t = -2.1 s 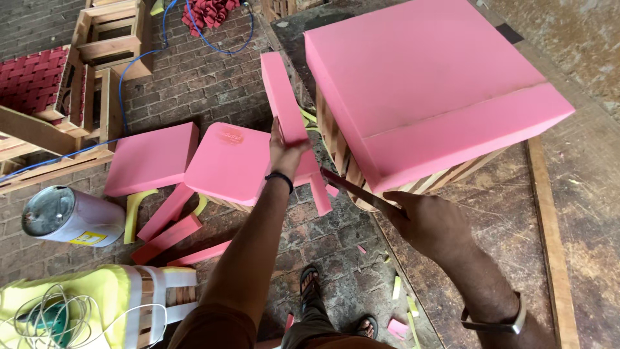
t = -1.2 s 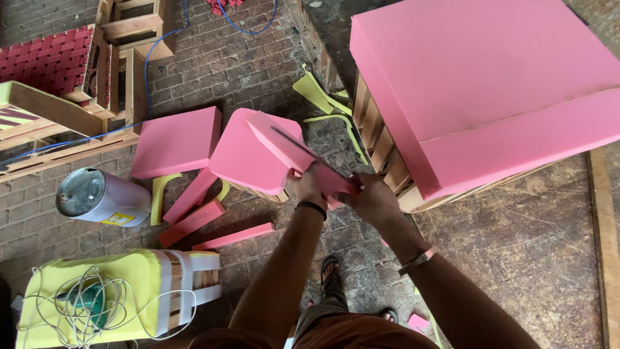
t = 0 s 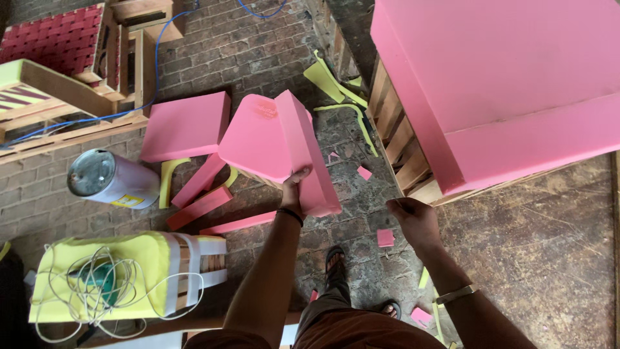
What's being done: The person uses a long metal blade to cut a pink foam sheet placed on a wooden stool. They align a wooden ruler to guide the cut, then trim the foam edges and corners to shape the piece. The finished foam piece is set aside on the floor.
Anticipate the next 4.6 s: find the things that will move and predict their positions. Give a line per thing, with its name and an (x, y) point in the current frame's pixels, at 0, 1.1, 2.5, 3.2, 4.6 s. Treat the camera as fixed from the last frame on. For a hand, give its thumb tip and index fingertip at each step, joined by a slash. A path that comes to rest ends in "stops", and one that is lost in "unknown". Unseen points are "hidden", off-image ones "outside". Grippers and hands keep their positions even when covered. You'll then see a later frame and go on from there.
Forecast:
long metal blade: (389, 174) (498, 106) (390, 92) (395, 94) (402, 155)
thick pink foam strip: (306, 155) (225, 240) (225, 240) (225, 240) hidden
left hand: (308, 171)/(311, 164) (438, 141)/(434, 123) (398, 135)/(388, 127) (393, 133)/(390, 132) (401, 82)/(421, 67)
right hand: (389, 203)/(389, 203) (519, 195)/(497, 201) (418, 76)/(409, 77) (418, 84)/(416, 86) (387, 189)/(388, 186)

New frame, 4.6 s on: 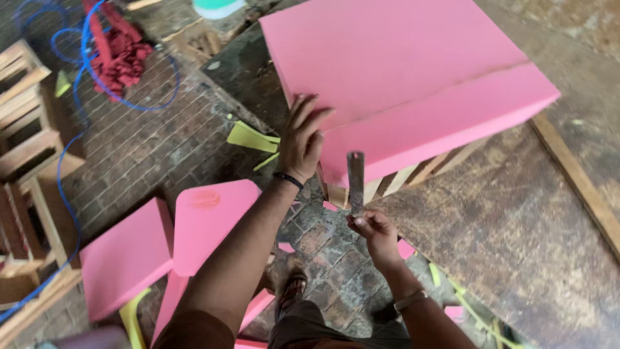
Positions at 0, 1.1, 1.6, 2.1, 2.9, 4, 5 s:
long metal blade: (356, 181) (380, 189) (369, 202) (363, 198) (357, 192) (346, 211) (358, 199)
left hand: (320, 128)/(331, 106) (332, 120)/(342, 110) unknown
right hand: (359, 219)/(358, 216) (352, 216)/(349, 217) (347, 218)/(345, 220) (344, 215)/(343, 218) (332, 207)/(335, 210) (320, 229)/(323, 228) (350, 215)/(350, 214)

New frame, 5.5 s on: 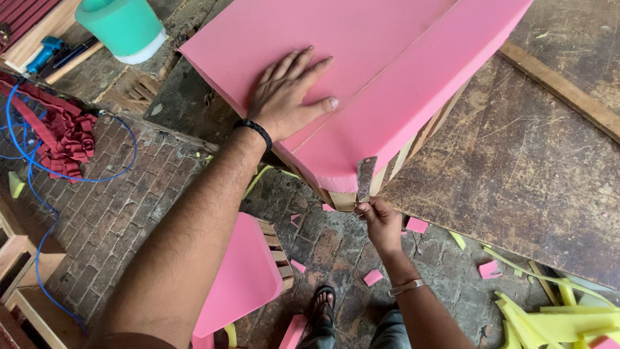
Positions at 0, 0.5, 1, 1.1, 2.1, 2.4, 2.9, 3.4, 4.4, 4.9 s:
long metal blade: (365, 179) (366, 179) (365, 179) (391, 156) (291, 58) (295, 50) (250, 109) (260, 182) (273, 204) (323, 181)
large pink foam sheet on wooden stool frame: (354, 68) (354, 68) (354, 68) (354, 68) (367, 64) (343, 78) (361, 85) stops
left hand: (338, 104)/(330, 57) (337, 103)/(328, 56) (342, 94)/(330, 48) (353, 98)/(332, 49) (250, 123)/(264, 92) (287, 128)/(247, 103) (262, 114)/(244, 95) (311, 207)/(320, 206) (321, 203)/(324, 203) (309, 211)/(310, 210)
right hand: (362, 203)/(362, 206) (361, 208)/(361, 209) (365, 215)/(362, 216) (385, 205)/(381, 207) (340, 108)/(341, 116) (361, 121)/(355, 132) (303, 132)/(302, 109) (274, 158)/(289, 153) (282, 184)/(293, 187) (355, 160)/(340, 158)

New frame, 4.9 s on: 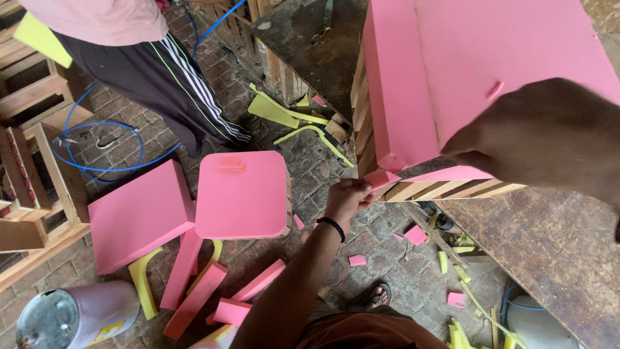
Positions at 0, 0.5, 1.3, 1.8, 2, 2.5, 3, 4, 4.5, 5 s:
long metal blade: (424, 169) (407, 201) (445, 212) (447, 216) (451, 212) (443, 215) (430, 216) (417, 215) (409, 214) (405, 190)
left hand: (367, 186)/(367, 186) (356, 157)/(396, 129) (475, 157)/(497, 114) (477, 162)/(505, 121) (479, 162)/(507, 119) (478, 158)/(503, 117) (482, 157)/(509, 114) (484, 156)/(506, 112) stops
right hand: (471, 166)/(451, 156) (406, 246)/(402, 239) (418, 237)/(411, 237) (418, 237)/(413, 233) (419, 238)/(414, 236) (417, 237)/(411, 236) (407, 235)/(403, 237) (398, 229)/(400, 229) (391, 222)/(392, 224) (384, 219)/(384, 222)

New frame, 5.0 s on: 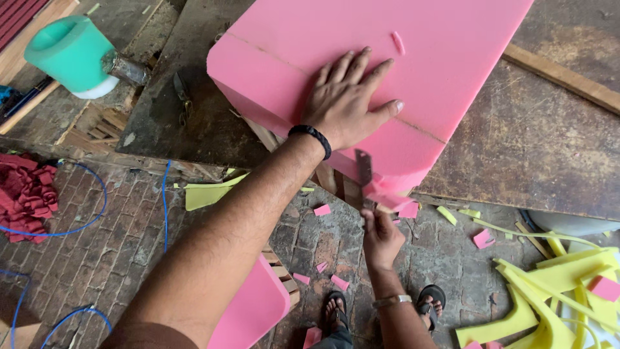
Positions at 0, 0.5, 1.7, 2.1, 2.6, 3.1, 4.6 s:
long metal blade: (365, 176) (429, 176) outside outside (342, 40) (331, 38) (348, 204)
large pink foam sheet on wooden stool frame: (370, 73) (370, 73) (386, 29) (399, 33) (402, 40) (391, 59) (397, 52)
left hand: (398, 106)/(385, 60) (401, 106)/(392, 58) (445, 165)/(407, 98) (427, 176)/(412, 114) (249, 122)/(192, 74) (327, 126)/(266, 122) (361, 205)/(365, 204)
right hand: (368, 215)/(370, 218) (402, 227)/(397, 222) outside (471, 8)/(463, 17) (379, 104)/(381, 108) (399, 94)/(389, 110) (357, 170)/(367, 172)

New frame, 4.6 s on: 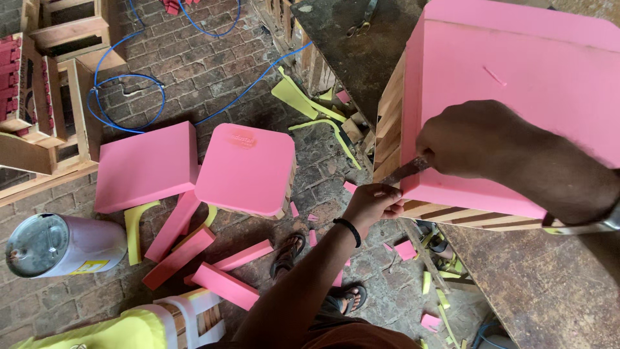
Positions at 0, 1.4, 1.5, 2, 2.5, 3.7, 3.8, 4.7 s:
long metal blade: (405, 171) (452, 201) (444, 198) (440, 206) (447, 216) (437, 214) (425, 215) (440, 213)
left hand: (397, 193)/(400, 196) (376, 196)/(382, 192) (357, 178)/(363, 178) (393, 140)/(444, 130) (404, 143)/(419, 137) (486, 149)/(519, 114) stops
right hand: (436, 157)/(438, 166) (533, 234)/(521, 212) (521, 249)/(513, 233) (404, 229)/(402, 225) (411, 232)/(403, 231) (400, 223)/(393, 223) (398, 222)/(392, 222) (391, 222)/(386, 219)

